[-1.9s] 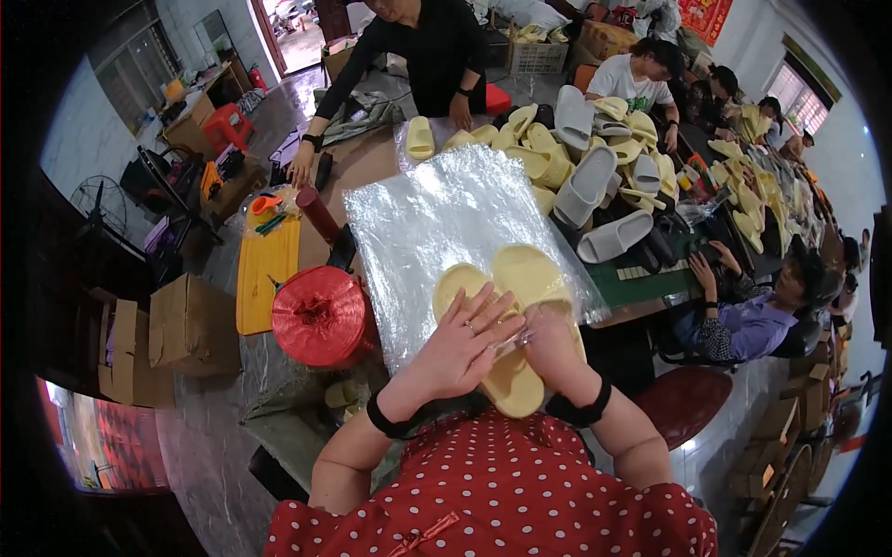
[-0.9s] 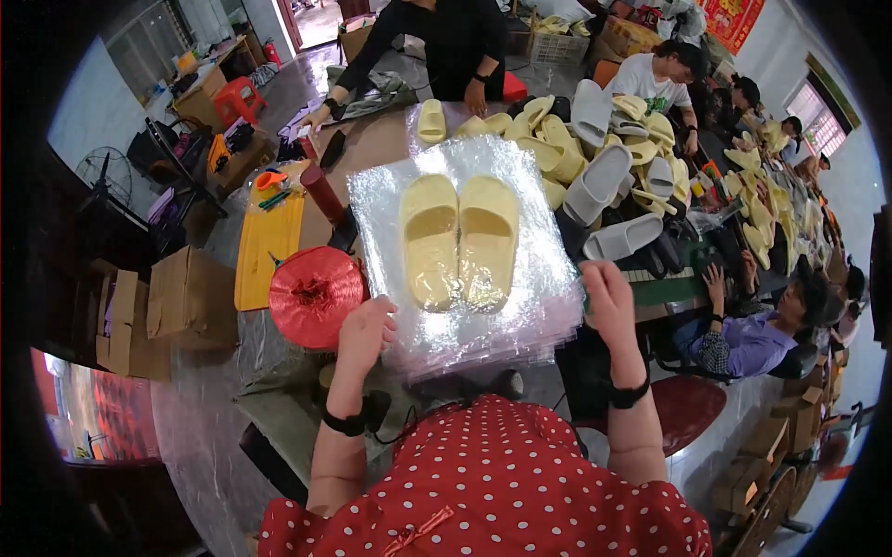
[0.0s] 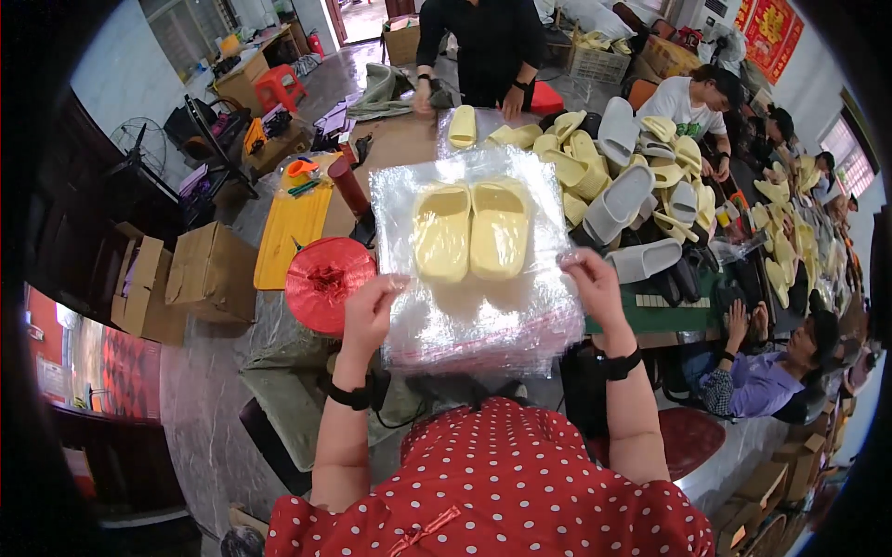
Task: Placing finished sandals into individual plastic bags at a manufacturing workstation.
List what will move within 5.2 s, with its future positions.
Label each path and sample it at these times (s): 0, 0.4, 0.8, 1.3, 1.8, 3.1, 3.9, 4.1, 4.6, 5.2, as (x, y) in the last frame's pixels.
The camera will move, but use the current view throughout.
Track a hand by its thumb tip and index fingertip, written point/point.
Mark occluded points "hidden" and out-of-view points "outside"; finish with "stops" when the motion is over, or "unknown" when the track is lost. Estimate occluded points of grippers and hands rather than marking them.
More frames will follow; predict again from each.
pair of yellow sandals: (471, 231) (471, 231) (469, 238) (471, 238) (483, 227) (303, 400) hidden hidden hidden hidden
clear plastic bag: (474, 244) (471, 246) (469, 243) (471, 239) (483, 226) (317, 398) hidden hidden hidden hidden
left hand: (395, 296)/(400, 287) (419, 303)/(413, 272) (453, 312)/(440, 271) (445, 294)/(418, 274) (438, 286)/(429, 258) (314, 437)/(309, 428) (486, 316)/(479, 281) stops
right hand: (567, 268)/(563, 264) (529, 289)/(529, 255) (497, 303)/(508, 269) (503, 295)/(525, 258) (528, 269)/(546, 247) (493, 308)/(504, 270) (572, 285)/(576, 273) (636, 271)/(649, 254) (608, 242)/(605, 209) (658, 233)/(654, 221)

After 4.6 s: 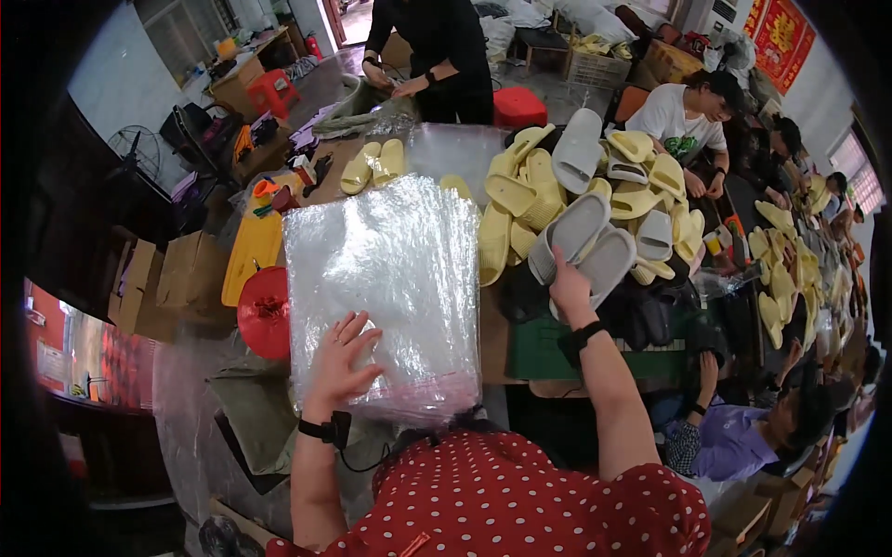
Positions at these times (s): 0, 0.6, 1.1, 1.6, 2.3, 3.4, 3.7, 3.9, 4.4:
pair of grey sandals: (585, 255) (567, 288) (347, 291) (375, 287) (479, 277) (381, 433) (411, 425) (389, 383) (385, 366)
clear plastic bag: (383, 292) (383, 292) (383, 292) (383, 292) (383, 292) (392, 286) (374, 294) (377, 299) (372, 307)
left hand: (381, 370)/(377, 332) (388, 364)/(385, 328) (368, 379)/(361, 334) (374, 377)/(370, 338) (373, 385)/(371, 335) (352, 339)/(368, 324) (357, 382)/(373, 357) (353, 386)/(373, 359) (350, 400)/(374, 381)
right hand: (562, 281)/(560, 243) (587, 296)/(592, 275) (365, 283)/(376, 276) (384, 262)/(399, 259) (479, 264)/(497, 268) (413, 459)/(414, 431) (416, 431)/(428, 421) (395, 391)/(409, 385) (398, 377)/(409, 374)

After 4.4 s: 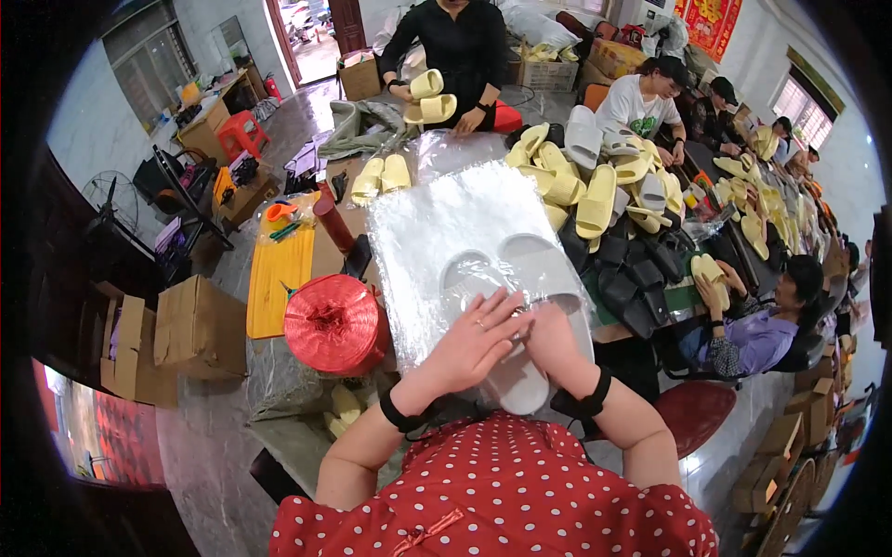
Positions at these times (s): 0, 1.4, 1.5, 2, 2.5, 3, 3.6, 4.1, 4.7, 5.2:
pair of grey sandals: (513, 313) (466, 258) stops
left hand: (506, 344)/(529, 314) (461, 346)/(469, 318) (460, 345)/(469, 318) (458, 350)/(466, 322) (459, 346)/(468, 320) (460, 348)/(468, 320) (451, 338)/(473, 315) (438, 347)/(451, 312) (436, 369)/(395, 318) unknown
right hand: (521, 326)/(528, 321) (601, 475)/(597, 487) (601, 476)/(597, 487) (630, 394)/(627, 406) (658, 333)/(656, 345) (674, 295)/(674, 307) (584, 316)/(588, 311) (539, 289)/(550, 264) (554, 283)/(547, 253) unknown

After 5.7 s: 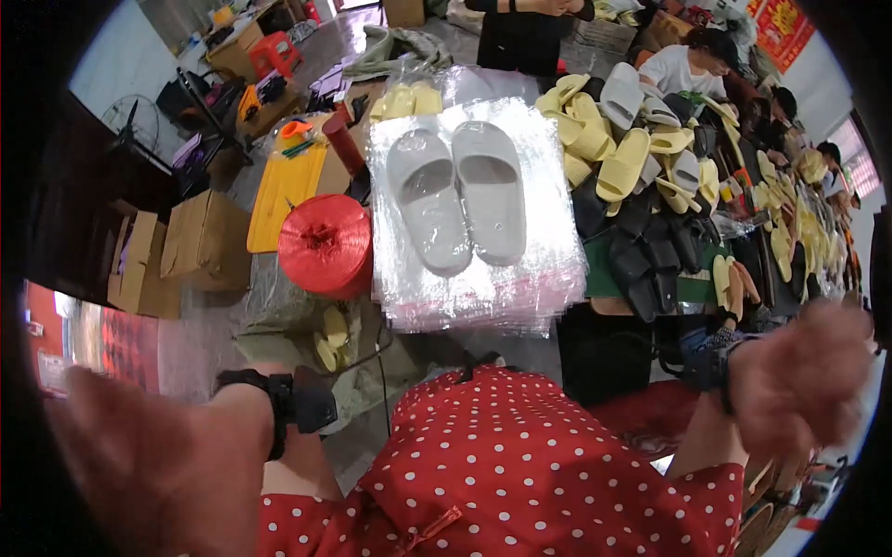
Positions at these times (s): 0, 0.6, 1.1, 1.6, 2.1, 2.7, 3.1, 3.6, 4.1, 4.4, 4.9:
pair of grey sandals: (457, 195) (457, 195) (457, 195) (457, 195) (466, 202) (467, 198) (467, 200) (471, 190) (481, 191) (414, 205) (284, 377)
clear plastic bag: (471, 212) (471, 212) (466, 210) (467, 210) (471, 207) (470, 204) (468, 198) (472, 188) (482, 189) (419, 206) (292, 376)
left hand: (167, 529)/(108, 495) (391, 348)/(395, 337) (420, 273)/(377, 238) (388, 293)/(401, 268) (401, 290)/(411, 281) (442, 266)/(422, 250) (438, 258)/(400, 236) (448, 239)/(428, 222) (439, 252)/(441, 229) (404, 287)/(405, 260) (300, 383)/(300, 381)
right hand: (720, 361)/(760, 351) (614, 327)/(616, 320) (542, 224)/(557, 204) (567, 266)/(546, 246) (554, 262)/(556, 260) (544, 233)/(553, 241) (521, 244)/(542, 211) (515, 246)/(555, 206) (516, 256)/(545, 225) (469, 281)/(486, 239) (488, 264)/(507, 223)

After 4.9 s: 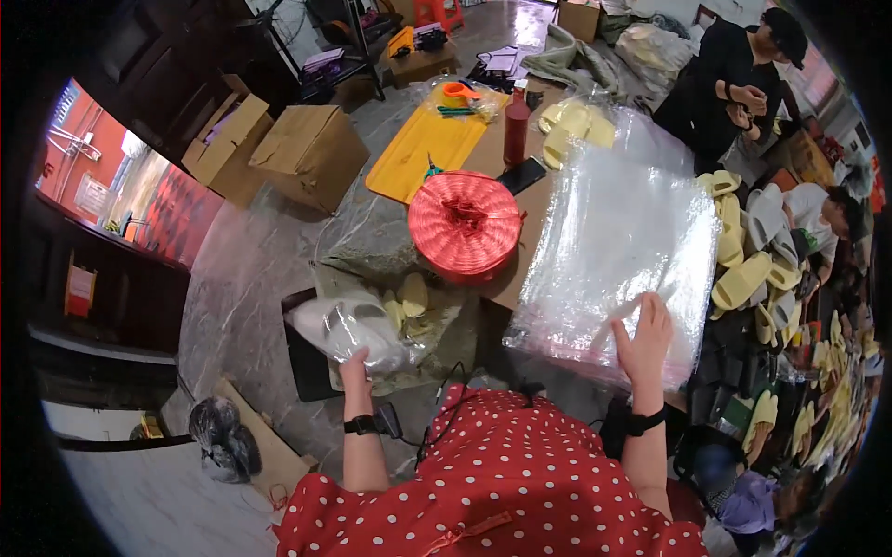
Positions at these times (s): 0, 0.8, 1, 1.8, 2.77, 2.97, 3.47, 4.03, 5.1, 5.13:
pair of black sandals: (716, 380) (716, 380) (716, 380) (689, 366) (679, 367) (643, 332) (689, 415) (680, 419) (643, 268) (647, 263)
clear plastic bag: (617, 262) (617, 262) (617, 262) (617, 262) (617, 262) (617, 262) (617, 262) (621, 258) (645, 269) (649, 268)
left hand: (365, 344)/(363, 341) (600, 331)/(612, 296) (595, 329)/(604, 294) (584, 330)/(593, 295) (580, 353)/(604, 309) (573, 358)/(600, 311) (594, 339)/(613, 302) (603, 316)/(621, 291) (628, 363)/(657, 351) (625, 366)/(654, 356)
right hand: (616, 323)/(648, 295) (608, 322)/(639, 297) (688, 355)/(697, 345) (683, 366)/(689, 380) (679, 390)/(696, 377) (643, 333)/(650, 343) (701, 420)/(699, 425) (690, 424)/(697, 417) (639, 271)/(649, 276) (640, 260)/(652, 267)

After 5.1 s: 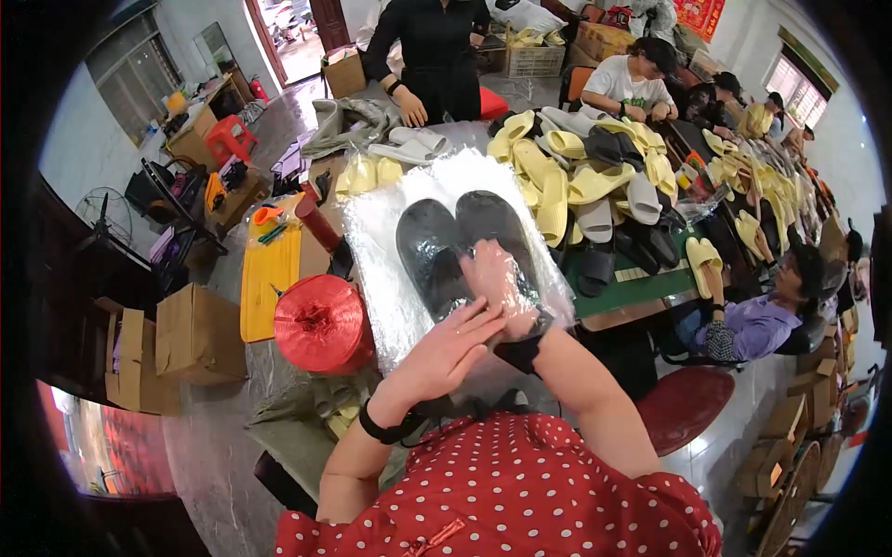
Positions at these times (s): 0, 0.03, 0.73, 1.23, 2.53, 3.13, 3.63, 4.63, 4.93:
pair of black sandals: (467, 258) (467, 252) (461, 256) (461, 256) (461, 256) (464, 252) (464, 252) (434, 262) (259, 365)
clear plastic bag: (454, 262) (456, 259) (454, 267) (461, 271) (458, 256) (457, 253) (456, 249) (431, 261) (265, 366)
left hand: (482, 346)/(503, 318) (481, 351)/(503, 324) (407, 344)/(393, 313) (422, 377)/(396, 330) (464, 326)/(469, 301) (466, 327)/(461, 295) (457, 297)/(422, 285) (441, 341)/(442, 309) (305, 412)/(307, 398)
right hand: (462, 263)/(476, 260) (456, 255)/(473, 251) (564, 304)/(535, 279) (552, 297)/(547, 291) (533, 277)/(543, 280) (485, 305)/(496, 258) (487, 301)/(499, 256) (474, 313)/(496, 268) (473, 300)/(486, 263)

